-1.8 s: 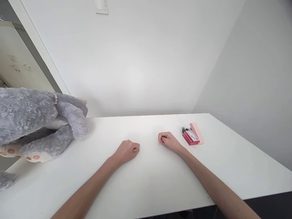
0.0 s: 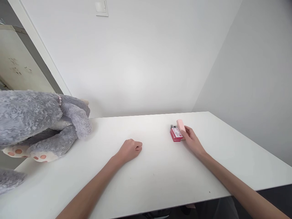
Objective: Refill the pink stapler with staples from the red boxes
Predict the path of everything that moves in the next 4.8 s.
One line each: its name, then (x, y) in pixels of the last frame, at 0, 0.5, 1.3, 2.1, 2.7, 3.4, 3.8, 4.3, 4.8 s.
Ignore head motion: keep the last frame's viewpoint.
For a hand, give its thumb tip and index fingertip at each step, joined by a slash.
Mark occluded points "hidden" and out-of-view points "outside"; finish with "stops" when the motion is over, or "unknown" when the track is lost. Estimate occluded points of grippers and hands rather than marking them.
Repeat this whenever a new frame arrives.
pink stapler: (181, 127) (155, 128) (149, 133) stops
small black staple remover: (172, 127) (147, 129) (140, 132) (120, 130) (116, 133) stops
red staple box: (177, 133) (152, 137) (145, 139) (145, 140) (145, 140) (142, 135) (142, 136) (143, 141) (143, 141)
red staple box: (176, 137) (151, 141) (146, 145) (145, 145) (145, 145) (138, 137) (134, 132) stops
red staple box: (176, 140) (151, 144) (146, 147) (145, 148) (145, 148) (137, 140) (133, 136) stops
left hand: (135, 150)/(134, 147) (135, 144)/(133, 146) (141, 138)/(142, 131) (125, 134)/(125, 129) (140, 139)/(139, 130) (144, 143)/(138, 128) (139, 139)/(132, 127) (137, 139)/(131, 128) (137, 136)/(132, 128)
right hand: (182, 130)/(183, 126) (156, 133)/(155, 127) (154, 133)/(149, 130) (154, 134)/(150, 131) stops

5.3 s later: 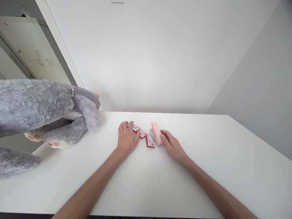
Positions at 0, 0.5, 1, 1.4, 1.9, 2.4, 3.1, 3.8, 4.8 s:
pink stapler: (157, 134) (157, 134) (157, 134) (157, 134) (157, 134) (157, 134) (157, 134) (154, 136) (159, 141)
red staple box: (151, 141) (151, 141) (151, 141) (152, 146) (145, 135) (138, 133) (134, 133) (130, 132) (130, 132)
red staple box: (135, 128) (133, 130) (131, 133) (129, 135) hidden hidden (115, 142) (120, 142) (120, 142)
red staple box: (142, 133) (142, 134) (140, 137) (126, 137) stops
left hand: (138, 130)/(135, 123) (143, 135)/(143, 130) (142, 135)/(143, 133) (155, 153)/(156, 141) (147, 138)/(148, 131) (142, 133)/(137, 131) (134, 131)/(131, 131) (148, 137)/(148, 134) (156, 148)/(151, 149)
right hand: (162, 135)/(158, 132) (162, 135)/(158, 132) (162, 135)/(158, 132) (162, 135)/(159, 132) (162, 135)/(159, 132) (162, 135)/(159, 132) (162, 136)/(159, 132) (163, 135)/(157, 135) (159, 140)/(157, 139)

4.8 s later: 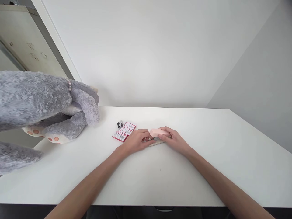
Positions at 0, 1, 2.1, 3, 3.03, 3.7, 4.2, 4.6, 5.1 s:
pink stapler: (158, 135) (157, 141) (156, 140) (156, 141) (156, 141) (159, 135) (162, 131) stops
left hand: (155, 142)/(150, 143) (159, 148)/(154, 142) (159, 147)/(155, 145) (157, 142)/(156, 144) (157, 142)/(156, 143) (149, 126)/(147, 129) (150, 126)/(146, 130) (149, 126)/(146, 129) (153, 130)/(150, 129)
right hand: (159, 134)/(157, 133) (159, 133)/(155, 137) (159, 134)/(155, 136) (160, 134)/(155, 136) (160, 134)/(155, 136) (162, 130)/(158, 131) (165, 126)/(162, 126) (163, 128)/(163, 127) (159, 133)/(161, 129)

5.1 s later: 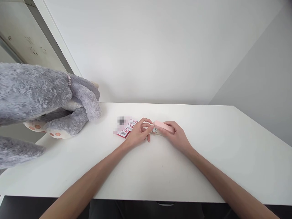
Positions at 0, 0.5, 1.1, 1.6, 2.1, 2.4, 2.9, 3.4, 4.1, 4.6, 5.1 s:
pink stapler: (163, 128) (160, 127) (160, 127) (156, 131) (149, 117) (142, 113) (132, 112) (131, 112) (132, 113) (135, 116) (137, 118)
red staple box: (133, 122) (133, 122) (133, 122) (133, 122) (133, 122) (133, 122) (124, 122) (124, 121) (125, 122) (125, 123) (124, 126)
red staple box: (128, 128) (128, 128) (128, 128) (128, 128) (128, 128) (128, 128) (122, 127) (122, 127) (125, 128) (133, 131) (136, 131)
strip of metal staples: (154, 130) (157, 133) (158, 132) (165, 123) (170, 119) (169, 120) (169, 120) (169, 120) (169, 120) (169, 120) (171, 119)
left hand: (155, 126)/(152, 125) (158, 131)/(154, 127) (158, 130)/(156, 129) (154, 131)/(154, 129) (155, 135)/(158, 129) (149, 131)/(152, 123) (144, 127)/(146, 118) (145, 127)/(147, 115) (146, 128)/(144, 114) (159, 138)/(159, 124) (163, 145)/(168, 133)
right hand: (161, 129)/(163, 125) (160, 135)/(161, 136) (159, 136)/(159, 136) (168, 125)/(165, 130) (172, 120)/(168, 123) (171, 120)/(167, 124) (170, 121)/(167, 125) (170, 121)/(168, 126) (170, 121)/(168, 126) (170, 121)/(168, 126) (173, 120)/(170, 123)

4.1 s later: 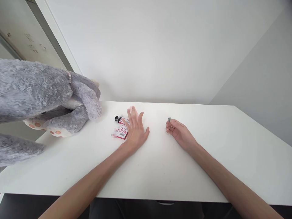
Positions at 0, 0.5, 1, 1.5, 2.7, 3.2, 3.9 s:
pink stapler: (133, 112) (135, 114) (138, 116) stops
red staple box: (125, 127) (134, 129) (137, 130) (134, 131) (154, 138) (148, 134) (150, 132)
left hand: (146, 127)/(145, 112) (159, 137)/(160, 123) (164, 145)/(169, 132) (157, 134)/(159, 131) (158, 137)/(160, 136) (157, 136)/(149, 134) (158, 133)/(154, 131)

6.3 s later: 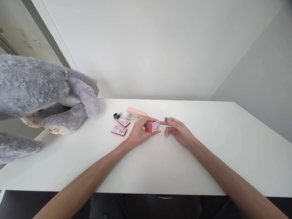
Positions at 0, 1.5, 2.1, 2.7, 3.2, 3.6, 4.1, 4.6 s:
red staple box: (154, 127) (158, 127) (158, 129) (157, 129) (160, 133) stops
left hand: (162, 132)/(158, 122) (160, 123)/(156, 138) (160, 123)/(157, 141) (158, 123)/(164, 137) (161, 130)/(157, 140) stops
right hand: (168, 120)/(167, 126) (164, 124)/(161, 127) (163, 122)/(162, 121) (166, 120)/(166, 118) (164, 122)/(163, 119) (163, 124)/(162, 122) (167, 120)/(161, 123) (164, 123)/(160, 124)

